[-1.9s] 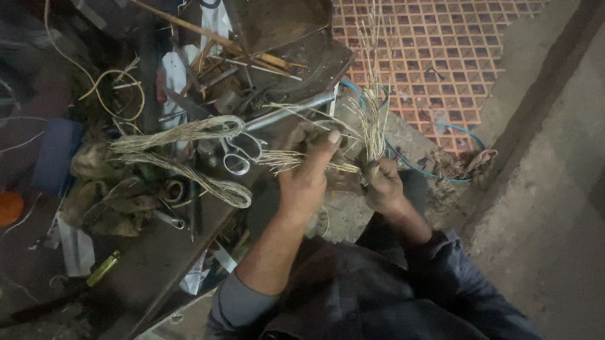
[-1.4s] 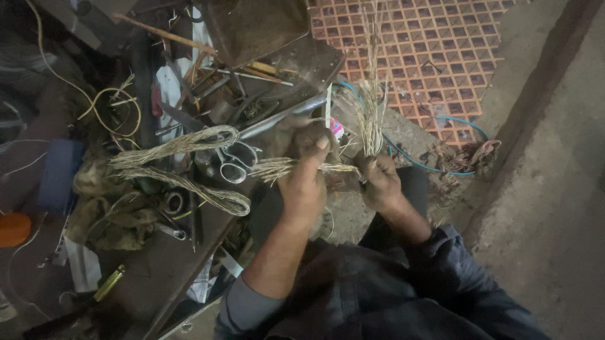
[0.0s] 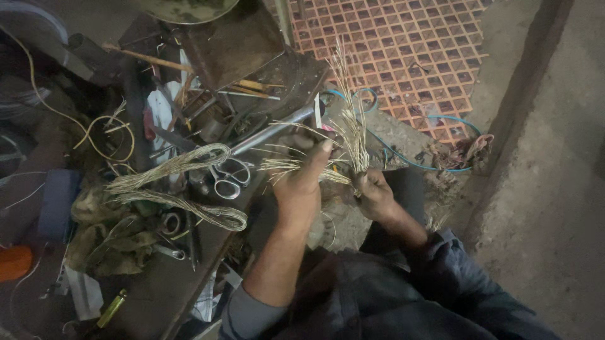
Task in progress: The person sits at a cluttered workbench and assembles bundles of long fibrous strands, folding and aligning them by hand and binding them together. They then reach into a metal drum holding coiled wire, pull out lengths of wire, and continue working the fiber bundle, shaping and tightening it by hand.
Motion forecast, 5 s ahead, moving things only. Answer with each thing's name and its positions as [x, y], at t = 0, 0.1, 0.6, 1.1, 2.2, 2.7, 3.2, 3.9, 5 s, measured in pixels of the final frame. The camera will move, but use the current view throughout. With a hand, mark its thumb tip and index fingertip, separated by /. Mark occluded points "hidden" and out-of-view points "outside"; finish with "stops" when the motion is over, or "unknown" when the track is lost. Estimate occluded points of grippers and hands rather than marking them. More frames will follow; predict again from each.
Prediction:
left hand: [325, 146]/[308, 141] [330, 148]/[321, 138] [324, 145]/[317, 138] [329, 154]/[329, 143] [334, 141]/[327, 138] [327, 144]/[321, 140] [324, 143]/[322, 136] [322, 149]/[322, 146] [337, 161]/[331, 141]
right hand: [366, 179]/[352, 194] [365, 172]/[358, 190] [367, 176]/[355, 191] [364, 177]/[348, 190] [360, 173]/[356, 185] [362, 175]/[355, 188] [364, 172]/[361, 190] [367, 173]/[353, 191] [363, 166]/[350, 178]

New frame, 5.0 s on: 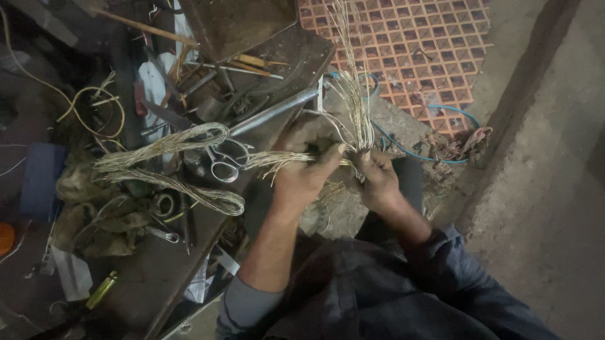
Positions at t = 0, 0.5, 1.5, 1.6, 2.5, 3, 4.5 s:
bundle of pale fibrous strands: [360, 147] [356, 144] [350, 146] [350, 146] [352, 136] [351, 136] [346, 137]
left hand: [342, 147]/[337, 126] [337, 141]/[324, 115] [327, 139]/[302, 122] [329, 137]/[308, 120] [331, 136]/[324, 117] [330, 137]/[323, 120] [311, 128]/[299, 99]
right hand: [366, 154]/[351, 165] [360, 148]/[354, 167] [355, 155]/[345, 174] [356, 155]/[346, 175] [356, 142]/[339, 153] [354, 145]/[347, 160] [348, 143]/[342, 159]

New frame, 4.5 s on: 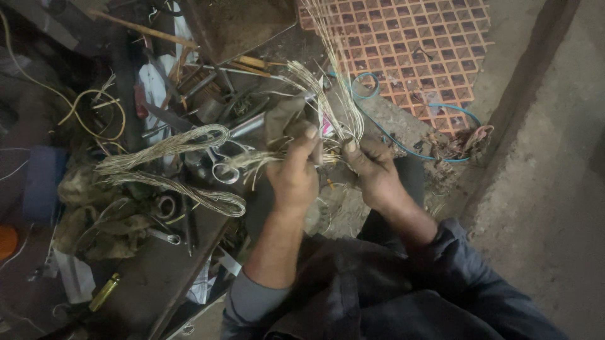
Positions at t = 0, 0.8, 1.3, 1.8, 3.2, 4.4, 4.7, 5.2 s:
bundle of pale fibrous strands: [347, 138] [347, 138] [345, 143] [346, 144] [346, 146] [353, 148] [356, 145] [360, 142]
left hand: [312, 129]/[300, 100] [316, 134]/[300, 118] [314, 135]/[316, 129] [317, 128]/[304, 134] [318, 116]/[315, 115] [330, 129]/[323, 116] [329, 125]/[325, 128] [318, 123]/[319, 122]
right hand: [349, 143]/[343, 160] [350, 145]/[346, 165] [345, 153]/[344, 170] [346, 155]/[343, 170] [351, 158]/[347, 173] [359, 159]/[351, 173] [361, 155]/[358, 173] [368, 144]/[354, 160]

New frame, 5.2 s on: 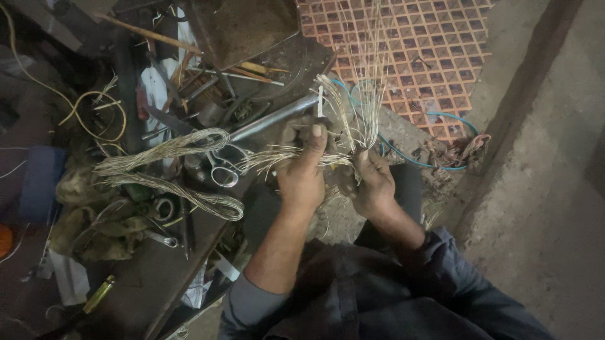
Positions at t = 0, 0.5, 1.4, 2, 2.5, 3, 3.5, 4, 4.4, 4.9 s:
left hand: [318, 129]/[319, 128] [328, 128]/[321, 117] [331, 131]/[322, 123] [335, 136]/[328, 127] [333, 132]/[328, 119] [322, 149]/[325, 134] [327, 136]/[322, 125] [336, 138]/[323, 121] [328, 148]/[331, 129] [332, 133]/[315, 123]
right hand: [367, 150]/[353, 166] [359, 157]/[353, 175] [356, 163]/[353, 182] [367, 154]/[350, 174] [365, 156]/[336, 145] [365, 157]/[349, 178] [360, 159]/[350, 173] [360, 163]/[352, 178] [361, 161]/[352, 179] [356, 165]/[351, 184]

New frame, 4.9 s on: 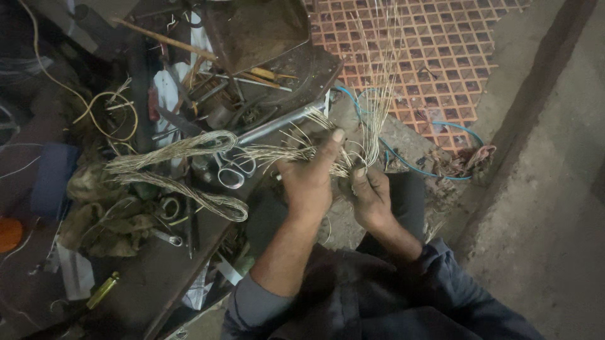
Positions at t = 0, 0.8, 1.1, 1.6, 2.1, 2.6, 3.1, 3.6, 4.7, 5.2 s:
left hand: [337, 138]/[321, 128] [337, 140]/[331, 132] [343, 147]/[340, 141] [331, 142]/[323, 132] [339, 134]/[324, 123] [335, 130]/[318, 116] [329, 138]/[328, 121] [329, 141]/[322, 122] [323, 133]/[304, 117] [326, 136]/[312, 119]
right hand: [360, 171]/[354, 189] [363, 164]/[351, 182] [363, 168]/[350, 181] [362, 168]/[350, 184] [359, 167]/[351, 184] [360, 168]/[350, 185] [362, 171]/[351, 185] [365, 165]/[351, 182] stops

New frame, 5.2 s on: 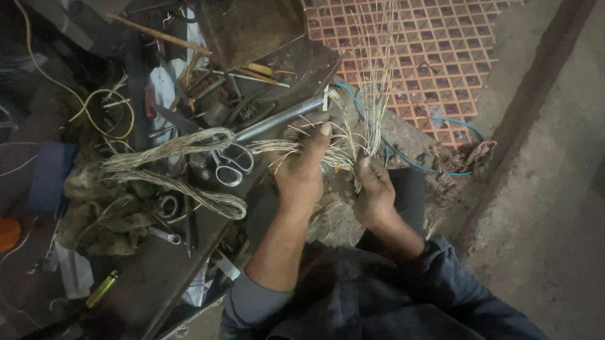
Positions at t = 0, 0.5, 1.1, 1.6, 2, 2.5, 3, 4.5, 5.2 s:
bundle of pale fibrous strands: [361, 155] [361, 156] [366, 161] [366, 163] [367, 163] [366, 161] [350, 163] [328, 168] [325, 161]
left hand: [324, 132]/[310, 115] [326, 138]/[321, 125] [328, 154]/[322, 131] [329, 159]/[326, 158] [337, 170]/[324, 132] [341, 165]/[329, 124] [336, 139]/[331, 125] [346, 151]/[345, 142] [337, 147]/[335, 137]
right hand: [365, 158]/[350, 176] [366, 160]/[351, 177] [367, 167]/[358, 178] [371, 169]/[359, 183] [373, 169]/[364, 181] [369, 165]/[359, 174] [352, 168]/[343, 174] [356, 176]/[351, 149] [369, 161]/[354, 119]

